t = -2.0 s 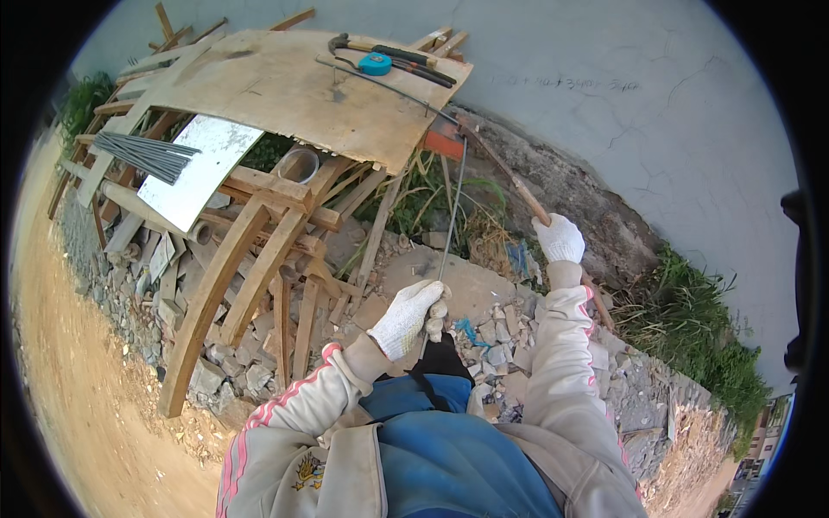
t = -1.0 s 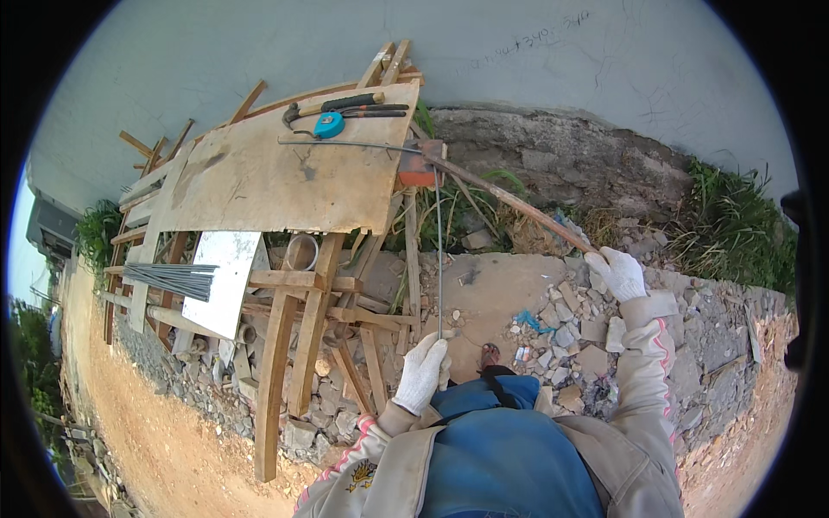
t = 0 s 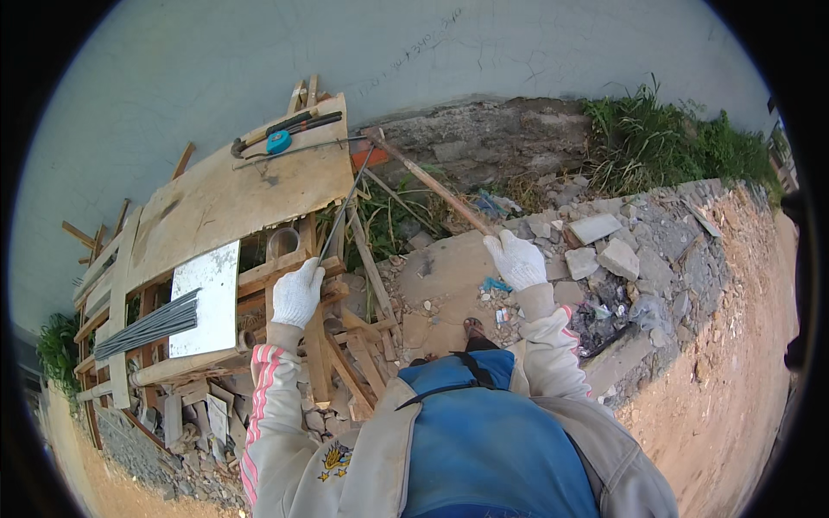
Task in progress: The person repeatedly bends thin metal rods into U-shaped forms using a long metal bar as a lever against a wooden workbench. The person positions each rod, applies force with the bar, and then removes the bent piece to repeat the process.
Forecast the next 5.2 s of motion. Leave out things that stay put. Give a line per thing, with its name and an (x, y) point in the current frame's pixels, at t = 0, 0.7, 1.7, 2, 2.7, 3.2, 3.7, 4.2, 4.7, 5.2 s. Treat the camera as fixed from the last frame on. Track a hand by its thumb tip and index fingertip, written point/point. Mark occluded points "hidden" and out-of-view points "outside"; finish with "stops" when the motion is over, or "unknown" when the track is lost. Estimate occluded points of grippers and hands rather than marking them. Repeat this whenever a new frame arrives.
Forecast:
thin steel rod: (372, 146) (372, 154) (183, 72) (278, 78) (350, 142) (351, 144) (348, 145) (345, 155) stops
long rusty bending bar: (443, 193) (446, 191) (440, 71) (402, 74) (432, 114) (440, 117) (435, 121) (423, 125) (438, 128) (422, 114)
left hand: (320, 270)/(314, 264) (338, 283)/(338, 275) (287, 362)/(277, 359) (328, 316)/(330, 314) (354, 263)/(347, 262) (324, 260)/(318, 260) (332, 242)/(317, 234) (341, 167)/(337, 168) stops
right hand: (486, 239)/(502, 246) (492, 240)/(512, 244) (441, 110)/(439, 109) (412, 99)/(403, 97) (453, 132)/(464, 131) (462, 139)/(473, 138) (456, 142)/(468, 142) (450, 146)/(456, 142) (469, 124)/(473, 117) (436, 107)/(438, 95)

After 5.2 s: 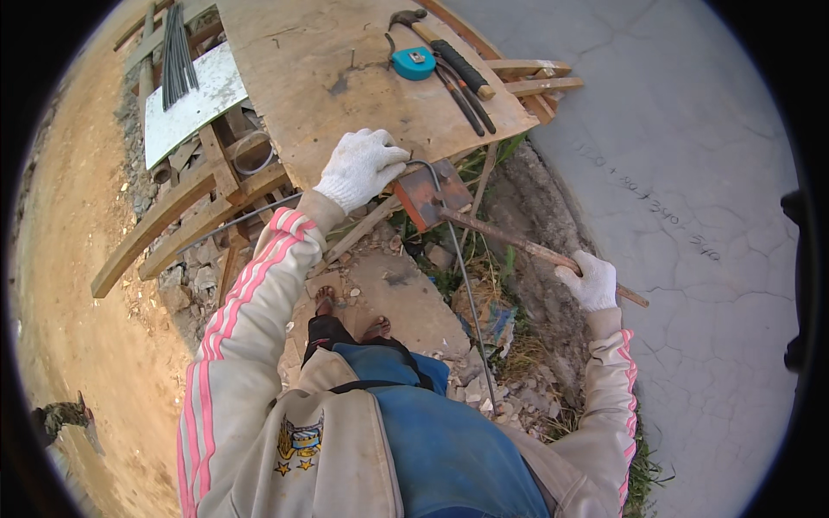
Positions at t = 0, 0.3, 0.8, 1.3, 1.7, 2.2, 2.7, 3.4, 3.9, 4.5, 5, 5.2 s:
thin steel rod: (424, 163) (423, 164) (425, 161) (441, 161) (449, 161) (443, 162) (443, 162) (443, 178) (435, 173) (444, 178) (436, 177) (432, 177)
long rusty bending bar: (541, 253) (532, 260) (539, 261) (519, 320) (478, 336) (479, 324) (479, 323) (446, 337) (441, 330) (444, 337) (426, 336) (404, 336)
left hand: (400, 168)/(402, 158) (400, 168)/(402, 160) (400, 165)/(404, 156) (417, 160)/(418, 153) (427, 158)/(425, 152) (419, 159)/(418, 153) (419, 160)/(418, 154) (429, 185)/(432, 180) (346, 275)/(377, 237) (344, 270)/(373, 242) (331, 251)/(341, 248) (329, 237)/(337, 237)
right hand: (556, 271)/(578, 270) (551, 280)/(573, 281) (580, 290)/(594, 297) (525, 376)/(533, 387) (461, 396)/(472, 415) (475, 414)/(478, 428) (470, 416)/(479, 424) (410, 427)/(409, 436) (394, 424)/(396, 438) (405, 424)/(410, 438) (378, 419)/(386, 435) (352, 412)/(357, 429)

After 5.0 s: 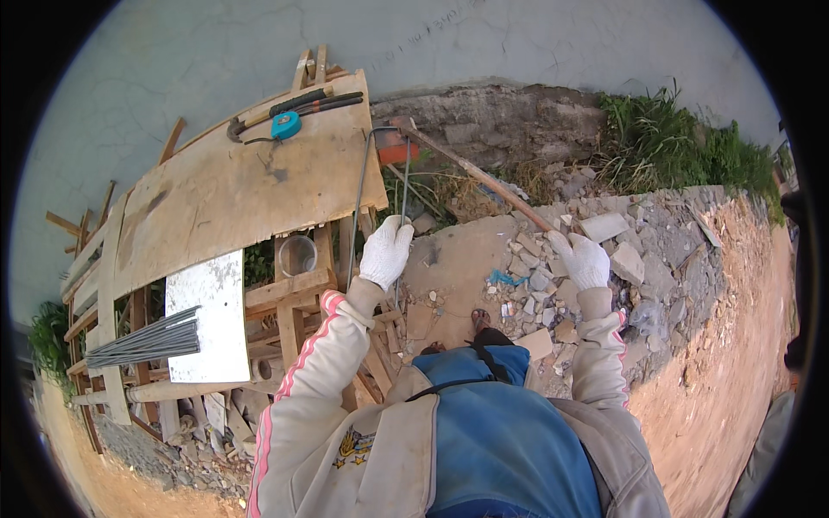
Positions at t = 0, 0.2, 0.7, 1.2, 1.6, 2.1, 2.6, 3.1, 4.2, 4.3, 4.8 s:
thin steel rod: (383, 128) (383, 129) (382, 128) (411, 1) (232, 107) (304, 126) (332, 120) (376, 92) (413, 107) (411, 105) (404, 98)
long rusty bending bar: (492, 184) (488, 192) (502, 180) (480, 138) (493, 125) (439, 103) (416, 69) (419, 53) (434, 8) (424, 8) outside
left hand: (406, 226)/(405, 226) (394, 223)/(395, 226) (410, 216)/(411, 220) (397, 166)/(414, 168) (321, 200)/(336, 195) (354, 176)/(364, 179) (364, 166)/(377, 170) (354, 112)/(349, 97) (326, 39)/(323, 42) (320, 46)/(317, 48) (335, 49)/(331, 53)
right hand: (550, 237)/(566, 247) (541, 249)/(557, 264) (559, 235)/(579, 237) (456, 223)/(447, 218) (467, 198)/(456, 194) (465, 147)/(440, 146) (427, 98)/(408, 106) (432, 73)/(425, 89) (426, 42)/(417, 43) (419, 41)/(409, 41) (319, 25)/(310, 31)

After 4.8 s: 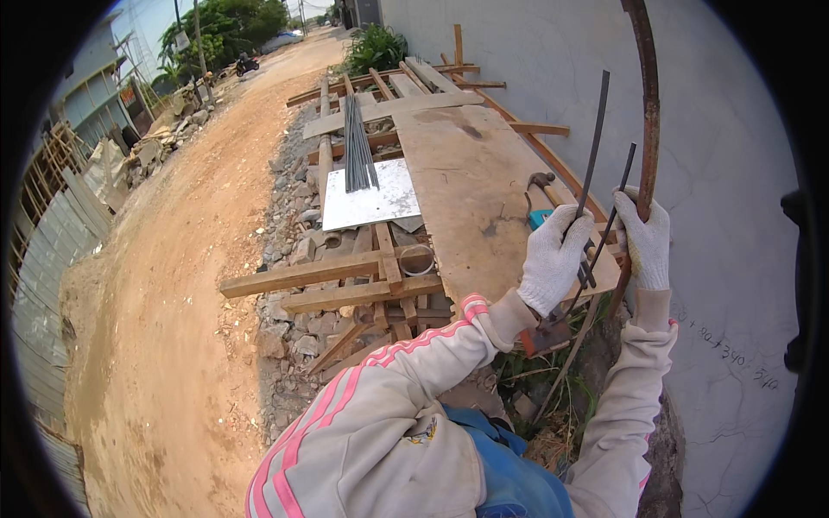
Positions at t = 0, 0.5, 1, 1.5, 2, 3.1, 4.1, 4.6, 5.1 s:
thin steel rod: (560, 315) (565, 332) (566, 333) (552, 322) (552, 251) (533, 263) (532, 269) stops
long rusty bending bar: (649, 155) (572, 151) (571, 133) (653, 186) (683, 401) (567, 461) (606, 433) (600, 413) (617, 385)
left hand: (582, 218)/(584, 219) (546, 218)/(548, 213) (548, 224)/(550, 217) (541, 302)/(540, 297) (547, 253)/(551, 246) (530, 259)/(529, 235) (530, 257)/(520, 227) (530, 258)/(519, 222) unknown
right hand: (618, 193)/(616, 192) (555, 174)/(560, 180) (560, 174)/(561, 182) (629, 194)/(628, 201) (633, 370)/(636, 364) (529, 436)/(520, 435) (581, 468)/(584, 470) (616, 437)/(624, 445) (631, 395)/(639, 396)

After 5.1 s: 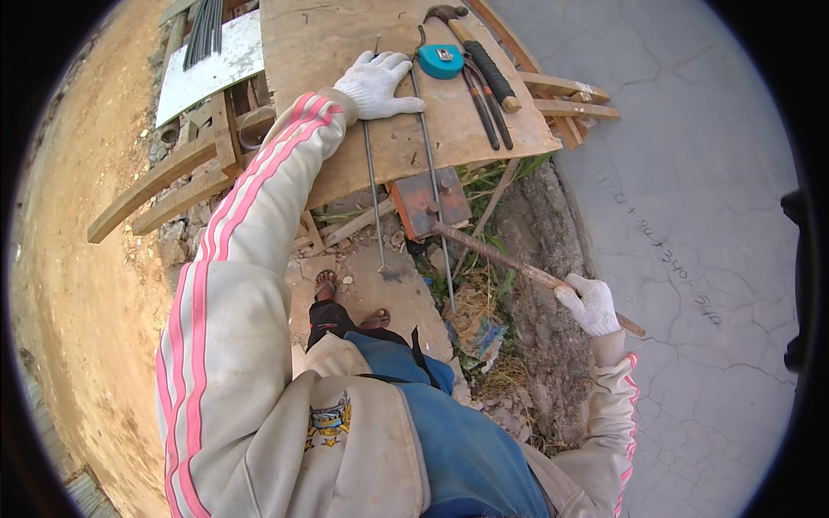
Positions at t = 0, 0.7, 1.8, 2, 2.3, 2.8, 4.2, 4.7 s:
thin steel rod: (424, 126) (424, 127) (436, 132) (442, 136) (447, 141) (454, 147) (446, 139) (448, 140)
long rusty bending bar: (538, 275) (519, 287) (484, 331) (482, 333) (473, 340) (434, 351) (439, 350) (445, 370)
right hand: (555, 293)/(565, 292) (537, 309)/(553, 315) (487, 362)/(501, 381) (483, 363)/(495, 379) (467, 371)/(473, 388) (420, 378)/(425, 396) (427, 376)/(433, 396) (414, 476)/(410, 483)

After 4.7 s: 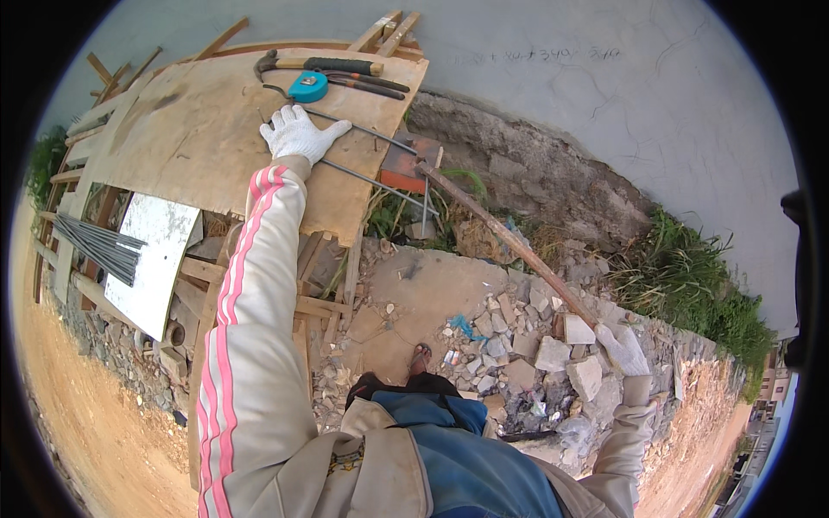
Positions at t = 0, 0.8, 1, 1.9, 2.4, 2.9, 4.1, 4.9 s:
long rusty bending bar: (525, 253) (486, 293) (470, 296) (487, 298) (473, 241) (432, 193) (463, 160) (515, 206)
left hand: (347, 126)/(294, 106) (355, 125)/(300, 107) (355, 125)/(300, 107) (353, 124)/(299, 108) (344, 128)/(321, 104) (329, 127)/(316, 115) (337, 135)/(311, 127) (349, 127)/(307, 116)
right hand: (592, 328)/(595, 339) (516, 404)/(516, 414) (495, 412)/(498, 421) (506, 406)/(517, 417) (478, 281)/(494, 283) (418, 211)/(418, 221) (444, 172)/(446, 175) (523, 222)/(523, 224)

